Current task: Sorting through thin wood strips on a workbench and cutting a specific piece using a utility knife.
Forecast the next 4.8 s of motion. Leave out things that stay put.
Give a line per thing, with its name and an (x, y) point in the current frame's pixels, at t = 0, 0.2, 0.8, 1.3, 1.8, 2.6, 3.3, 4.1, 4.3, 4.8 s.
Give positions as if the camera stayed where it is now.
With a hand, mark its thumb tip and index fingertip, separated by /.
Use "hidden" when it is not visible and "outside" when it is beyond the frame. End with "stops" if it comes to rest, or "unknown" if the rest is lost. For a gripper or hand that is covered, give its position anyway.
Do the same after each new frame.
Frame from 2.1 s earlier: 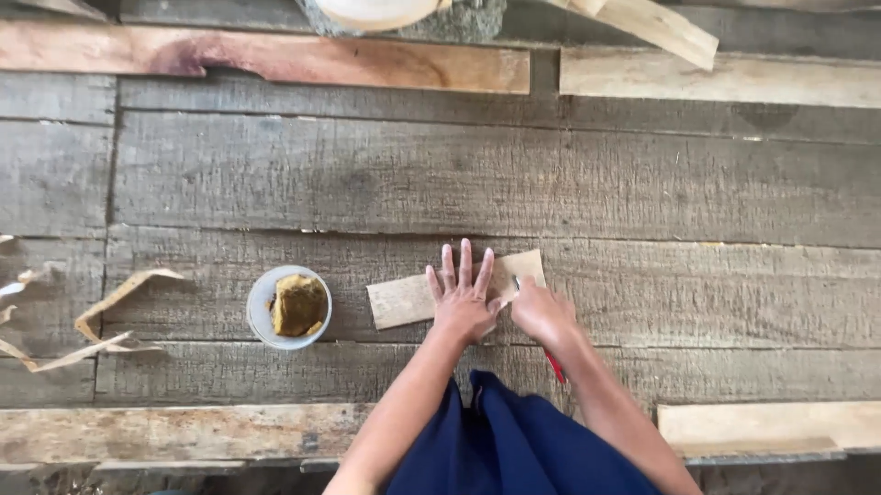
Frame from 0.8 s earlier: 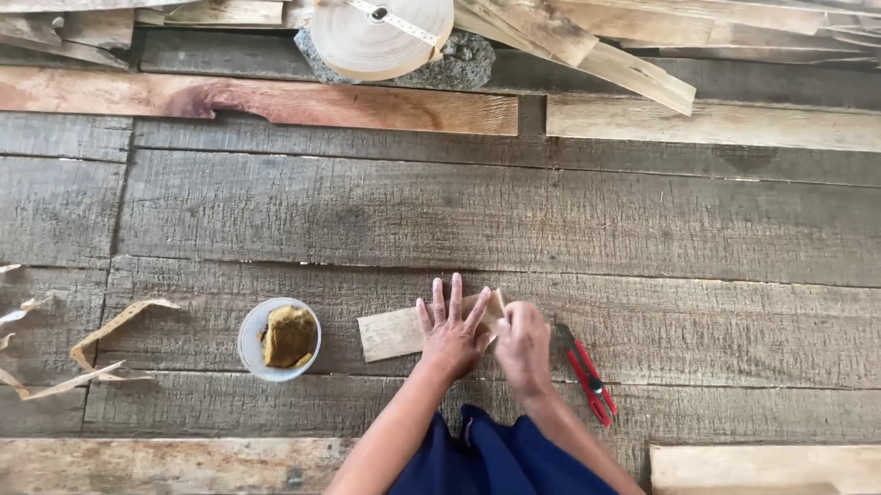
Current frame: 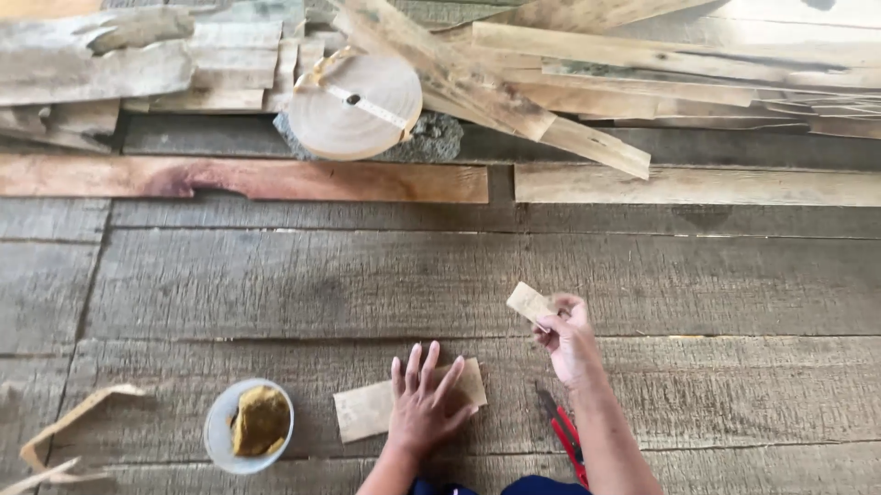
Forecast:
pale wood veneer strip: (409, 400) (409, 400) (409, 400) (409, 400) (409, 400) (409, 400) (409, 400) (409, 400) (415, 398) (445, 451)
small cut veneer piece: (531, 305) (527, 257) (503, 194) (501, 198) (502, 187) stops
red utility knife: (566, 435) (566, 435) (566, 435) (566, 435) (566, 435) (566, 435) (566, 435) (566, 435) (558, 414) outside
left hand: (474, 410)/(461, 361) (474, 410)/(461, 361) (477, 405)/(460, 356) (483, 401)/(461, 355) (469, 384)/(462, 350) (482, 398)/(460, 353) (479, 405)/(462, 355) (473, 417)/(449, 353) (446, 420)/(423, 371) (477, 480)/(460, 420)
right hand: (538, 324)/(553, 303) (529, 272)/(534, 262) (506, 212)/(506, 201) (501, 217)/(499, 191) (517, 209)/(498, 182) (504, 202)/(495, 177) (512, 199)/(505, 182) (569, 392)/(571, 372) (561, 437)/(572, 407) outside/(626, 482)

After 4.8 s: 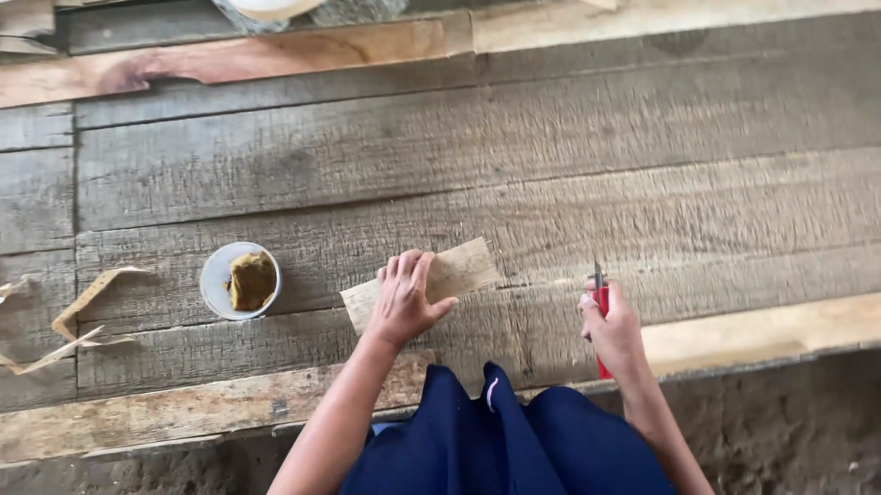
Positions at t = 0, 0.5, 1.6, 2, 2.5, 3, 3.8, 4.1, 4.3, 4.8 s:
pale wood veneer strip: (420, 286) (533, 348) (531, 350) (487, 282) (469, 275) (434, 290) (453, 271) (453, 252) (446, 247) (461, 197)
red utility knife: (602, 316) (623, 368) (625, 376) (582, 306) (567, 277) (536, 288) (546, 294) (541, 283) (535, 277) (545, 242)
plastic tub with yellow sponge: (240, 281) (240, 281) (240, 281) (240, 281) (240, 281) (240, 281) (240, 281) (240, 281) (240, 271) (329, 238)
left hand: (452, 307)/(431, 258) (497, 357)/(486, 313) (446, 397)/(431, 342) (434, 379)/(423, 342) (421, 319)/(385, 274) (376, 312)/(374, 295) (297, 309)/(282, 302) (275, 304)/(270, 296) (238, 303)/(253, 299) (310, 272)/(314, 249)
right hand: (587, 301)/(589, 291) (595, 350)/(610, 342) (601, 357)/(608, 351) (554, 297)/(557, 290) (541, 268)/(539, 258) (502, 274)/(505, 265) (522, 284)/(522, 279) (519, 270)/(519, 266) (513, 262)/(513, 257) (523, 224)/(524, 220)

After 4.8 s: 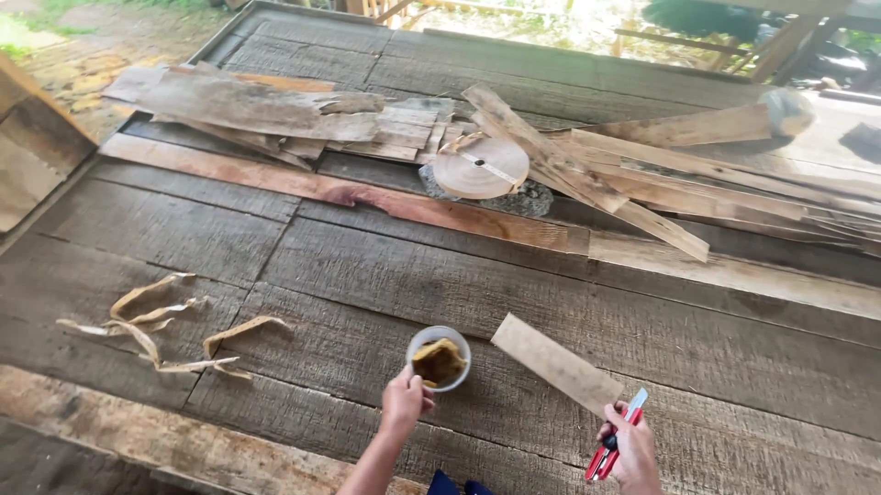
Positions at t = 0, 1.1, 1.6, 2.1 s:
pale wood veneer strip: (557, 366) (357, 386) (301, 393) (285, 394)
red utility knife: (617, 436) (422, 426) (361, 380) (298, 377)
left hand: (415, 381)/(422, 363) (228, 418)/(230, 394) (170, 416)/(174, 395) outside
right hand: (608, 410)/(608, 407) (407, 404)/(417, 395) (352, 384)/(358, 367) (282, 380)/(279, 365)

